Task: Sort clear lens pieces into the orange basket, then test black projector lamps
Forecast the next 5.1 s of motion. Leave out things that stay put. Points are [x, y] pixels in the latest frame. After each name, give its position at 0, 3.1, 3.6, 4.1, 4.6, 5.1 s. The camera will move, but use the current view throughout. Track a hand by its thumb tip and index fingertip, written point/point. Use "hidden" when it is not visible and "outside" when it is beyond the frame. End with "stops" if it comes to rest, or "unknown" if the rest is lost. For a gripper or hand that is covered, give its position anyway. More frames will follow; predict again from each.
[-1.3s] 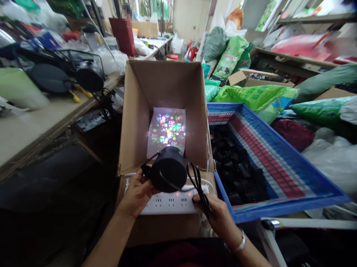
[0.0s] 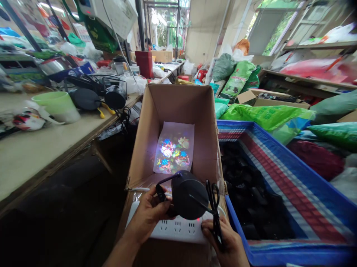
black projector lamp: hidden hidden [239, 184] [324, 213] [256, 221] [233, 221]
right hand: [204, 231]/[201, 231] [225, 186]/[225, 180] [239, 190]/[240, 181] [338, 231]/[327, 191] outside/[262, 197] [232, 240]/[242, 201]

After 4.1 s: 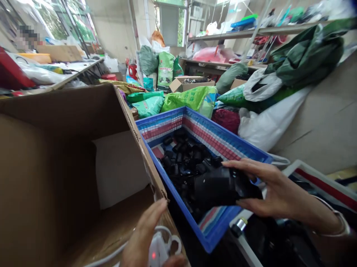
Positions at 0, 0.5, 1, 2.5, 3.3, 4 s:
black projector lamp: [223, 188] outside outside [59, 252] outside outside
left hand: [177, 247]/[164, 203] outside/[129, 236] outside outside outside outside
right hand: [234, 200]/[220, 165] outside/[173, 213] outside/[159, 229] outside outside outside

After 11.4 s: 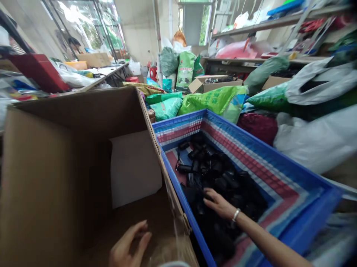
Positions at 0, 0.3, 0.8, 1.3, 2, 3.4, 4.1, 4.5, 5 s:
black projector lamp: hidden [206, 239] hidden outside outside outside outside outside outside
left hand: [149, 235]/[146, 224] outside/[157, 236] unknown
right hand: [202, 202]/[201, 202] [257, 226]/[224, 199] unknown

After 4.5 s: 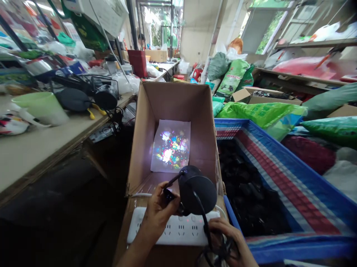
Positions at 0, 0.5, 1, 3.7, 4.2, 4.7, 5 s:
black projector lamp: hidden hidden hidden hidden hidden [252, 200] [259, 197]
right hand: [212, 236]/[207, 231] [206, 231]/[202, 230] [206, 232]/[203, 230] [236, 189]/[234, 189] [243, 190]/[241, 191] [280, 204]/[273, 208] [286, 197]/[279, 202]

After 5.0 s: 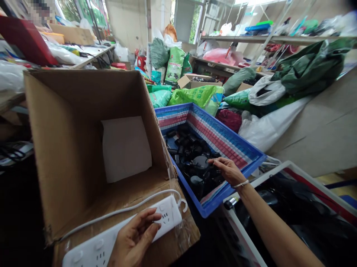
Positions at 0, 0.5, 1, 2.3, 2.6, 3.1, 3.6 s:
black projector lamp: [199, 167] [211, 160] [190, 232] [153, 188] [130, 181] [112, 191] [116, 193]
left hand: [159, 222]/[157, 211] [170, 186]/[179, 187] [166, 211]/[182, 211] [125, 223]/[120, 205] [98, 225]/[94, 205] [87, 231]/[86, 212] [98, 226]/[98, 214]
right hand: [213, 159]/[211, 164] [253, 145]/[248, 157] outside/[197, 177] [185, 214]/[186, 213] [190, 204]/[189, 204] [168, 216]/[160, 216] [172, 209]/[165, 208]

